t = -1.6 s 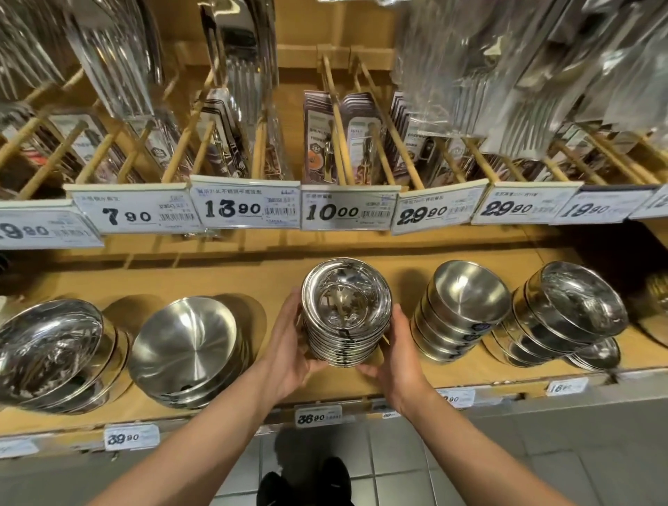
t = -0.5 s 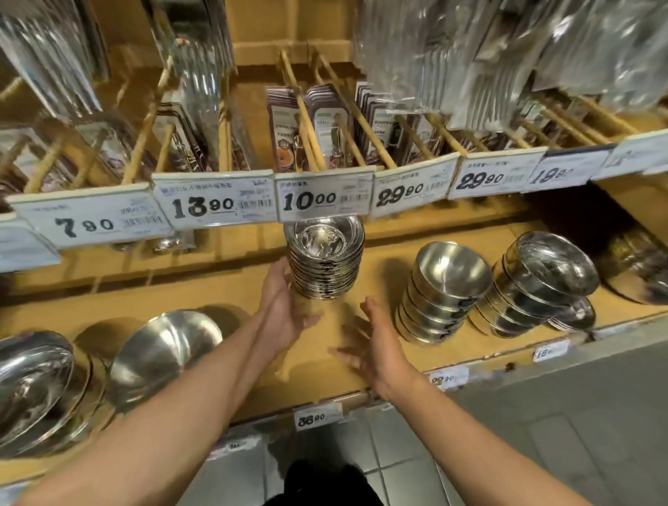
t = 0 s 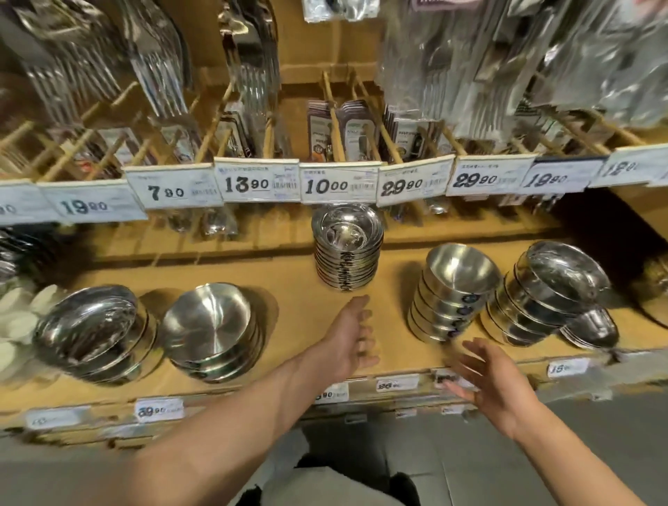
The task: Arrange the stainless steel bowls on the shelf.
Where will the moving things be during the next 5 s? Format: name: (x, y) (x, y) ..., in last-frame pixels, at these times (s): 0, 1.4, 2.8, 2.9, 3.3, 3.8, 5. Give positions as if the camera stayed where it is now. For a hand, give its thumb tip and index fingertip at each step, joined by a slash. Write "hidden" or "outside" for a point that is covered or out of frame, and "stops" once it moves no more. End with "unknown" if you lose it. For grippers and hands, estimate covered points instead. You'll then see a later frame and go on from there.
stack of polished steel bowls: (546, 292) (546, 292) (576, 294) (574, 295) (565, 339) (430, 381) (317, 303)
left hand: (366, 296)/(374, 314) (493, 331)/(498, 342) (539, 270)/(548, 284) (537, 272)/(538, 284) (516, 320)/(528, 322) (369, 365)/(381, 354) (270, 290)/(297, 296)
right hand: (469, 342)/(455, 343) (553, 346)/(536, 350) (588, 269)/(562, 274) (599, 272)/(552, 277) (597, 312)/(536, 324) (464, 349)/(425, 360) (350, 284)/(326, 291)

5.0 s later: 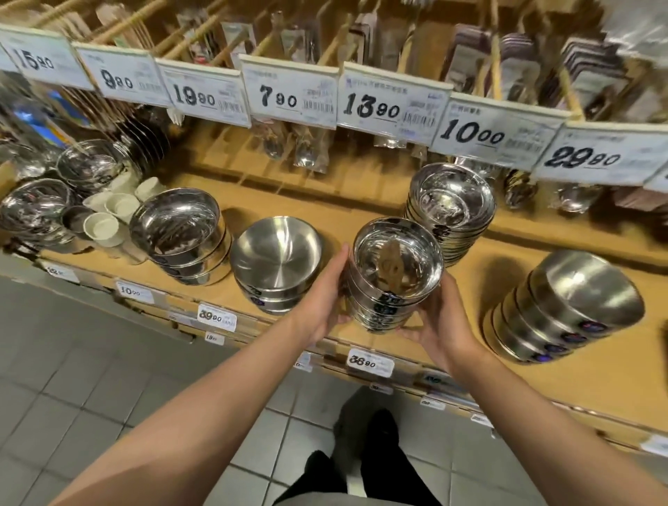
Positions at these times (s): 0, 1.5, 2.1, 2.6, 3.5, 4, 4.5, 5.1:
stack of polished steel bowls: (392, 272) (376, 277) stops
stack of small brushed steel bowls: (562, 307) (563, 308) (523, 312) (527, 321) (529, 319) (533, 322) (532, 315) (532, 315)
left hand: (347, 243)/(371, 257) (539, 267)/(522, 286) (491, 273)/(480, 285) (499, 283)/(494, 290) (494, 288)/(493, 308) (495, 289)/(503, 311) (493, 239)/(505, 255) (417, 170)/(425, 170)
right hand: (437, 264)/(404, 262) (641, 287)/(568, 290) (586, 291)/(527, 283) (583, 297)/(524, 291) (588, 301)/(542, 294) (573, 295)/(537, 300) (587, 251)/(555, 268) (543, 217)/(530, 238)

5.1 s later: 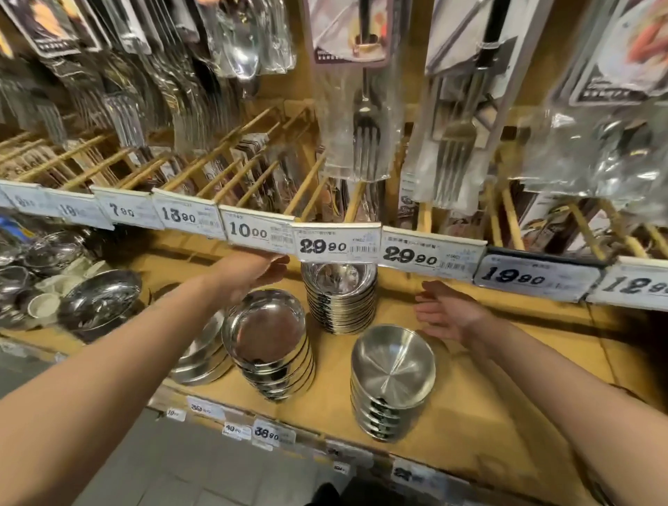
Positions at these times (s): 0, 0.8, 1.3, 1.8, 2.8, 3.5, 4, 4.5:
stack of small wide-rimmed steel dishes: (340, 293) (340, 293) (352, 295) (387, 298) (517, 357) (525, 364) (593, 399) (599, 441)
left hand: (285, 250)/(293, 249) (300, 270)/(308, 279) unknown
right hand: (419, 283)/(412, 302) (373, 298)/(366, 303) (387, 297)/(380, 299) (428, 301)/(410, 320) (577, 368)/(518, 382) (593, 368)/(535, 362) (638, 375)/(567, 378) (611, 391)/(557, 404)

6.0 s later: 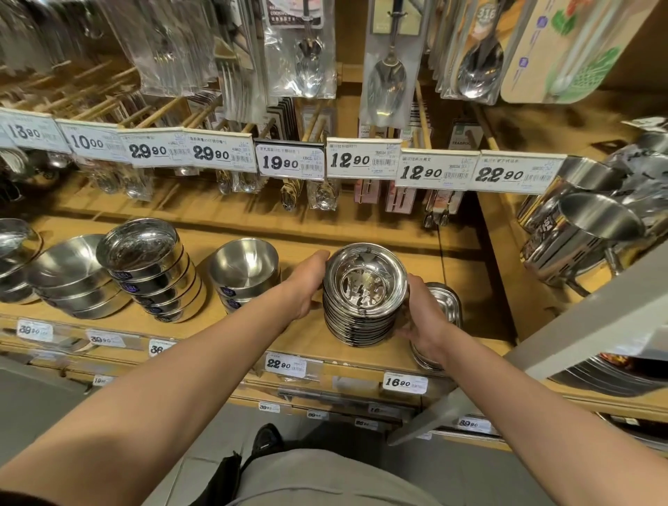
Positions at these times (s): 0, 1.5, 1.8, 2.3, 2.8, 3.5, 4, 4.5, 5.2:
left hand: (326, 253)/(342, 267) (333, 260)/(336, 253) (327, 250)/(336, 256) (329, 264)/(332, 274) (330, 269)/(339, 271) (335, 266)/(339, 270) (334, 267)/(341, 271) (338, 260)/(338, 270) (325, 272)/(342, 281)
right hand: (401, 273)/(381, 290) (404, 281)/(394, 285) (397, 282)/(393, 292) (396, 282)/(399, 296) (393, 279)/(401, 292) (391, 282)/(396, 297) (392, 284)/(399, 300) (397, 274)/(400, 296) (403, 284)/(392, 290)

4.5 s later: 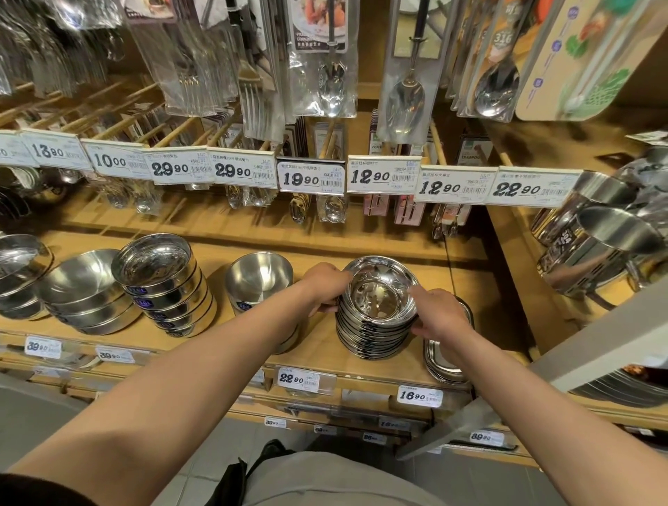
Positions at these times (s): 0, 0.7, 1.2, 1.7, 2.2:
left hand: (350, 272)/(350, 283) (338, 285)/(354, 293) (341, 280)/(360, 300) (342, 280)/(363, 300) (336, 280)/(354, 299)
right hand: (411, 286)/(414, 308) (416, 296)/(405, 302) (413, 291)/(392, 303) (412, 290)/(393, 301) (406, 286)/(389, 298)

